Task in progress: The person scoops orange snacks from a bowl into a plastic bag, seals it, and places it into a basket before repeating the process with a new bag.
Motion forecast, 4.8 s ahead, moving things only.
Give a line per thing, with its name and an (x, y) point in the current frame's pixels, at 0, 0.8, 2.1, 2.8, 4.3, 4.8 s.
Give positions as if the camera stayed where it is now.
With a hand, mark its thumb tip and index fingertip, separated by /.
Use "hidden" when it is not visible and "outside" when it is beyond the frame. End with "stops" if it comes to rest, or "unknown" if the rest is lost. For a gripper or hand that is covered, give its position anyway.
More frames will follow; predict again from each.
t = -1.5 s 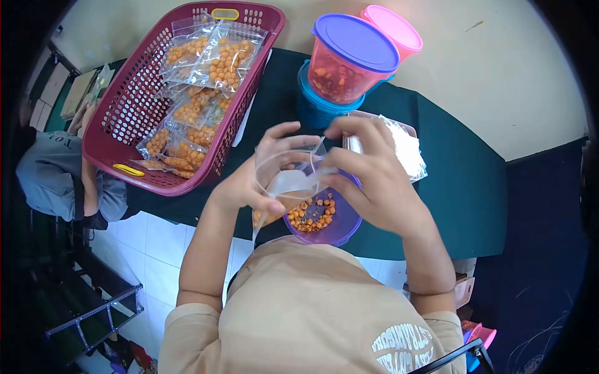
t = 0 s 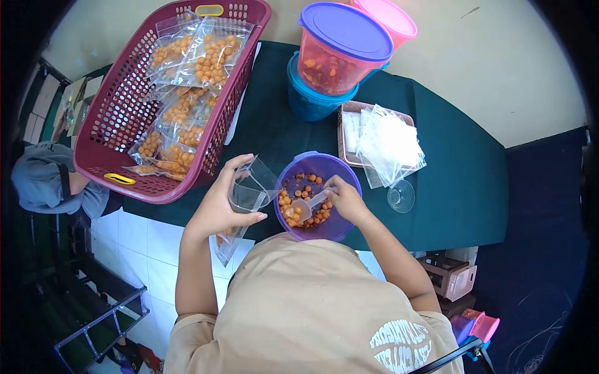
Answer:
clear zip bag with orange snacks: (243, 206) (246, 205) (264, 201) (265, 197) (243, 241) (238, 242)
translucent white plastic scoop: (308, 205) (308, 198) (310, 172) (410, 205) hidden (410, 204)
round purple lid: (346, 32) (346, 32) (346, 32) (346, 32) (350, 29) (313, 184)
left hand: (262, 220)/(249, 157) (267, 220)/(255, 158) (284, 222)/(264, 153) (281, 205)/(239, 179) (267, 243)/(213, 232) (264, 243)/(204, 231)
right hand: (326, 192)/(326, 190) (333, 184)/(331, 185) (354, 176)/(353, 163) (428, 205)/(428, 205) (357, 63)/(360, 55) (343, 228)/(337, 226)

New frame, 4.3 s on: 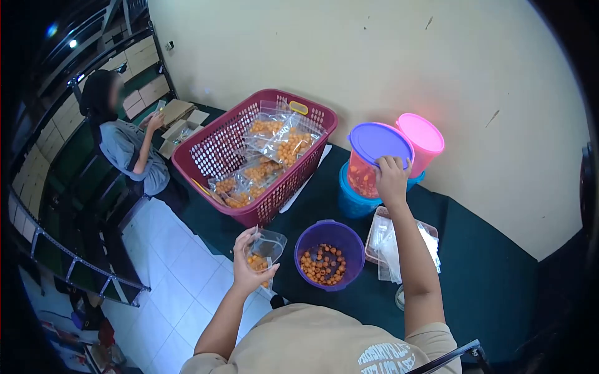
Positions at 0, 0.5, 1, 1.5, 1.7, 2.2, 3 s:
clear zip bag with orange snacks: (263, 253) (260, 252) (295, 267) (335, 259) (339, 265) (339, 271) (342, 273)
round purple lid: (380, 145) (329, 253) (335, 254) stops
left hand: (277, 266)/(250, 235) (275, 264)/(245, 231) (303, 299)/(263, 233) (309, 240)/(312, 232) (317, 246)/(320, 243) (315, 254)/(321, 256) (330, 265)/(328, 261)
right hand: (375, 169)/(378, 163) (339, 291)/(335, 287) (332, 284)/(336, 258) (354, 252)/(354, 244) (360, 256)/(358, 248) (371, 259)/(365, 255) (360, 270)/(361, 266)

